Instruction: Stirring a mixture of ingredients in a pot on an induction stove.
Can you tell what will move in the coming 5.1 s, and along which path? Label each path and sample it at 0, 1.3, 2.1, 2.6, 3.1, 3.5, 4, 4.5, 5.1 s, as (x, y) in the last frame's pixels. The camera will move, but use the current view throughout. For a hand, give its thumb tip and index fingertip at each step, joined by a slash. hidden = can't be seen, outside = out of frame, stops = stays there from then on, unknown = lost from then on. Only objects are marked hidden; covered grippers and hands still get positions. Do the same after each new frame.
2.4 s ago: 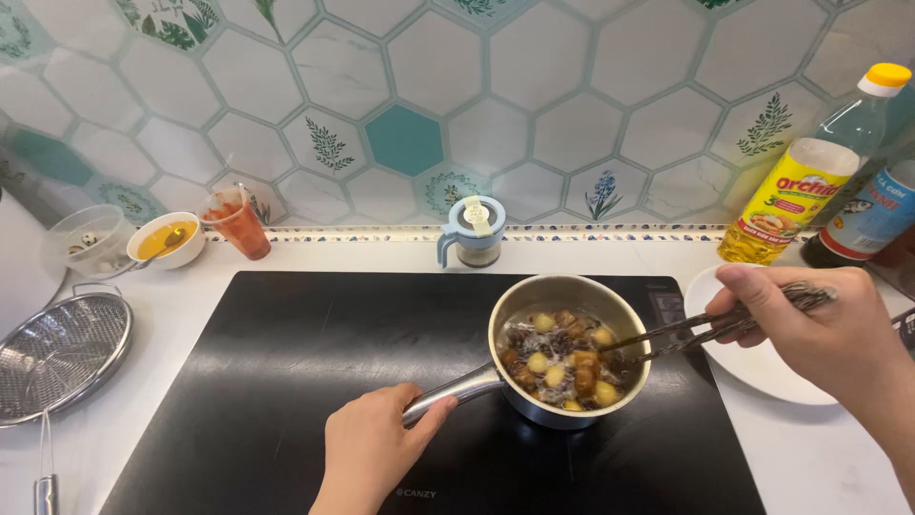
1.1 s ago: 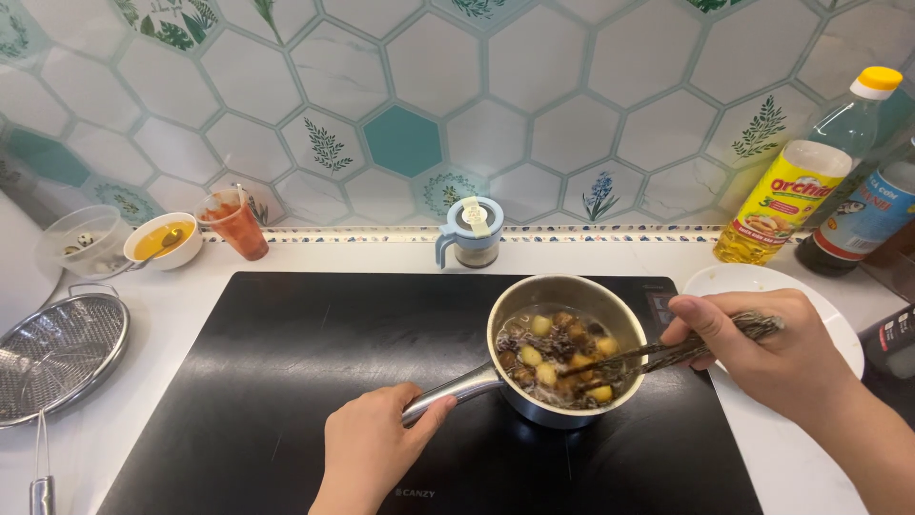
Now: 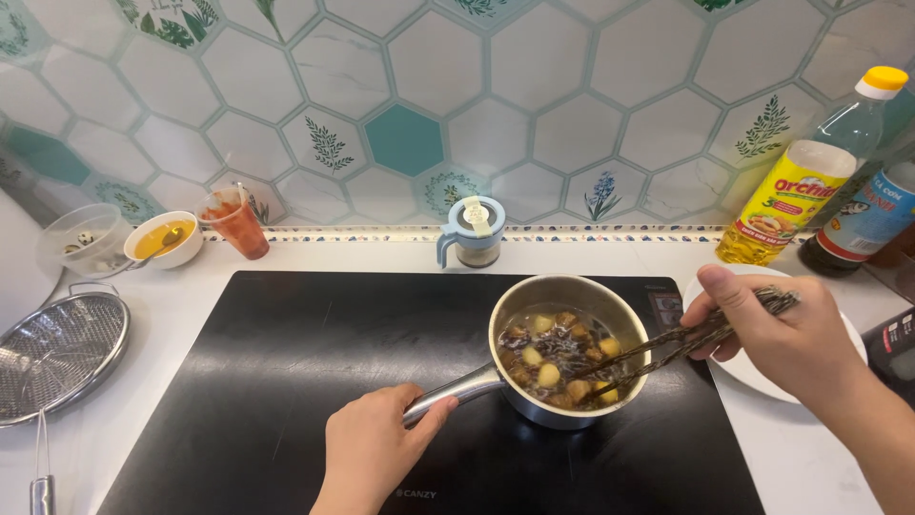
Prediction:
pair of dark patterned chopsticks: (686, 340) (630, 303) (644, 295) (654, 304) (668, 309) (593, 333) (660, 299) (636, 305) (679, 312)
right hand: (710, 273)/(696, 318) (631, 286)/(630, 299) (659, 268)/(644, 282) (667, 276)/(651, 281) (677, 267)/(660, 279) (601, 326)/(593, 319) (683, 264)/(665, 270) (658, 276)/(641, 287) (696, 273)/(682, 286)

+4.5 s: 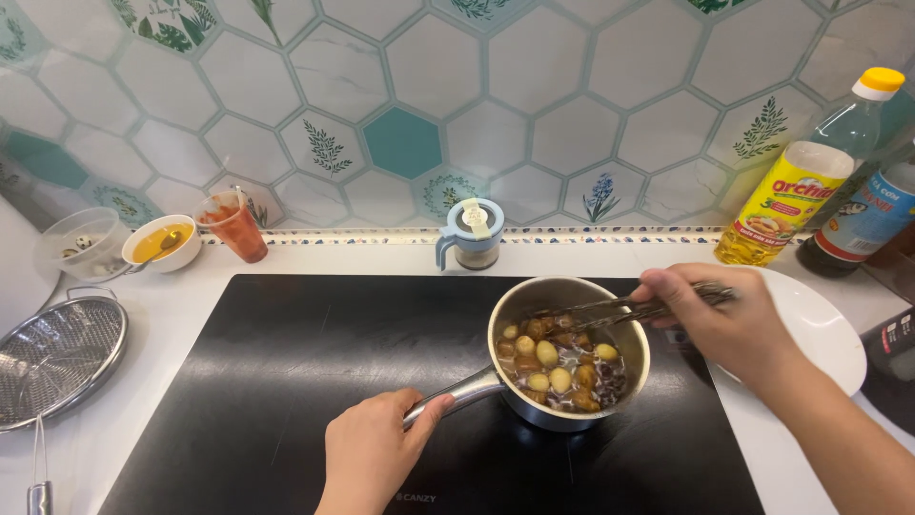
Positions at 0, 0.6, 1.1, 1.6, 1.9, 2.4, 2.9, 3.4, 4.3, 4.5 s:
pair of dark patterned chopsticks: (635, 308) (677, 314) (652, 342) (663, 341) (673, 329) (635, 347) (587, 352) (590, 328) (655, 298) (622, 324)
right hand: (656, 279)/(640, 290) (694, 276)/(680, 289) (643, 337)/(640, 331) (654, 285)/(658, 326) (696, 257)/(677, 307) (640, 291)/(633, 326) (594, 338)/(586, 343) (605, 302)/(595, 321) (666, 269)/(658, 285) (626, 307)/(623, 314)

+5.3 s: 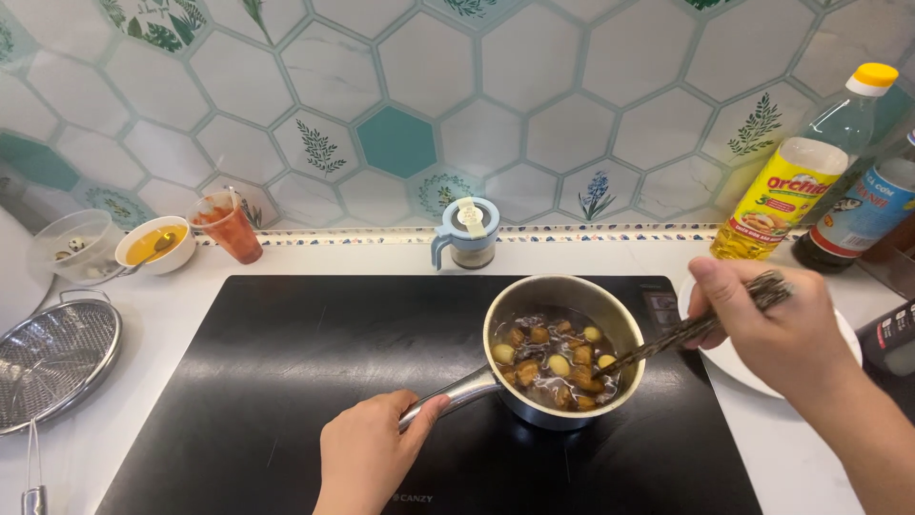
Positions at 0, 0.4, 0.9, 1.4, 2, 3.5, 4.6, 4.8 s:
pair of dark patterned chopsticks: (689, 330) (672, 343) (689, 331) (672, 332) (633, 336) (625, 345) (616, 320) (588, 324)
right hand: (700, 269)/(698, 308) (673, 305)/(674, 328) (699, 285)/(690, 313) (679, 296)/(677, 316) (644, 329)/(636, 330) (650, 323)/(635, 329) (637, 306)/(624, 309) (601, 320)/(593, 316)

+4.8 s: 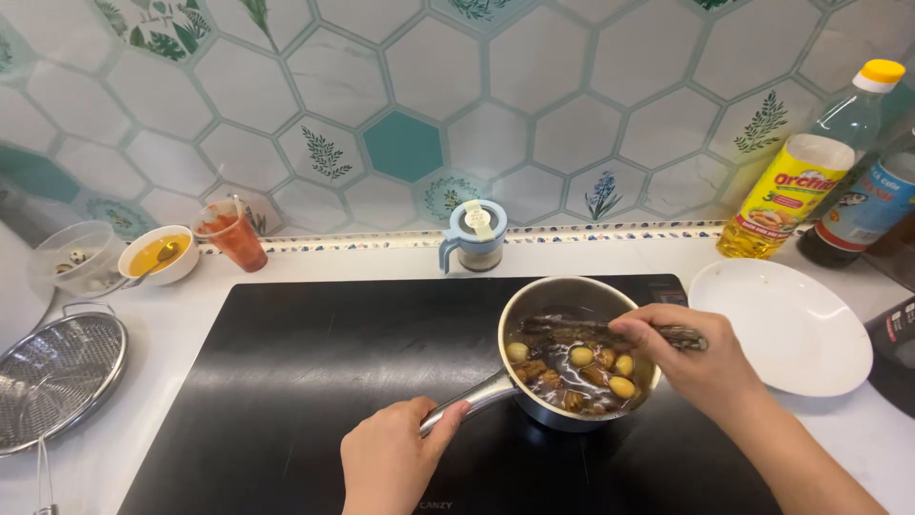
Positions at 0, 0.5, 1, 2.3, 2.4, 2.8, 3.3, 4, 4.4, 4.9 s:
pair of dark patterned chopsticks: (615, 333) (620, 377) (638, 362) (704, 358) (726, 343) (713, 354) (659, 370) (671, 347) (667, 341) (671, 339)
right hand: (629, 330)/(620, 326) (634, 375)/(622, 371) (668, 345)/(650, 348) (699, 313)/(697, 345) (745, 292)/(731, 320) (707, 304)/(716, 335) (659, 342)/(649, 356) (699, 312)/(681, 334) (696, 322)/(680, 326) (701, 324)/(684, 329)

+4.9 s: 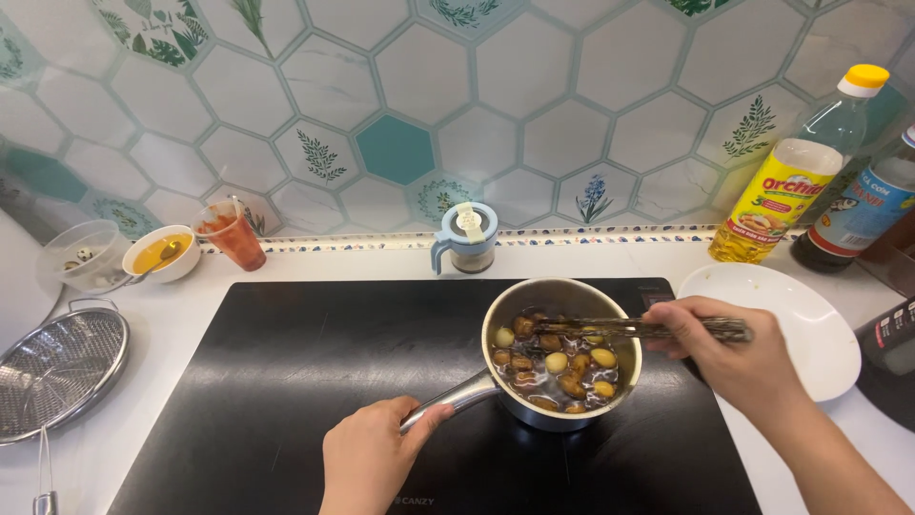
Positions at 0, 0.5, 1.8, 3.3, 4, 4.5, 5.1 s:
pair of dark patterned chopsticks: (640, 329) (657, 343) (701, 349) (671, 333) (624, 341) (636, 336) (673, 355)
right hand: (667, 312)/(652, 318) (679, 327)/(662, 328) (732, 299)/(712, 326) (684, 309)/(672, 310) (637, 330)/(625, 331) (653, 315)/(641, 325) (689, 326)/(674, 339)

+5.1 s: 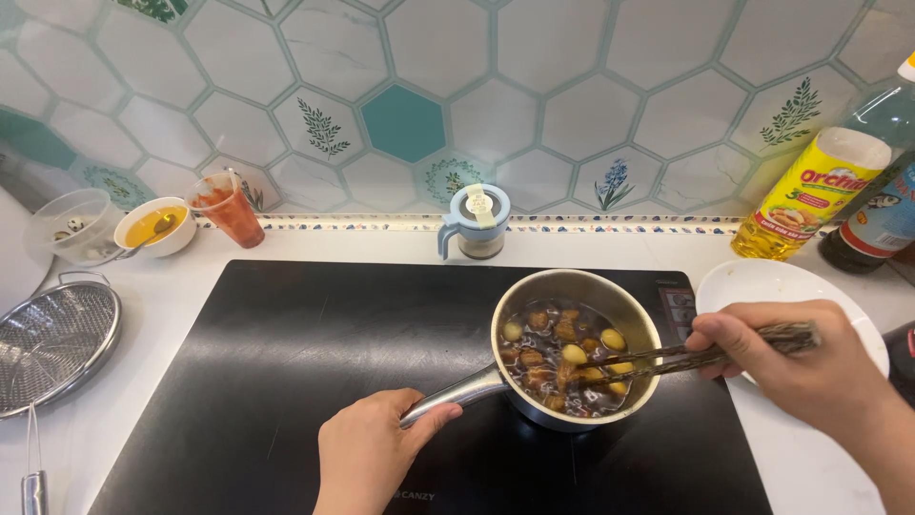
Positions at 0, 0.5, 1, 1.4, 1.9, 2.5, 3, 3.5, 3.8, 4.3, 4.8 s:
pair of dark patterned chopsticks: (695, 355) (692, 351) (710, 347) (704, 348) (688, 351) (715, 326) (714, 323) (657, 322) (645, 316) (654, 319) (644, 322)
right hand: (715, 325)/(696, 338) (705, 310)/(693, 330) (732, 296)/(720, 328) (736, 293)/(715, 325) (689, 300)/(682, 334) (743, 268)/(721, 303) (750, 261)/(720, 302) (675, 287)/(660, 306) (660, 292)/(647, 294) stops

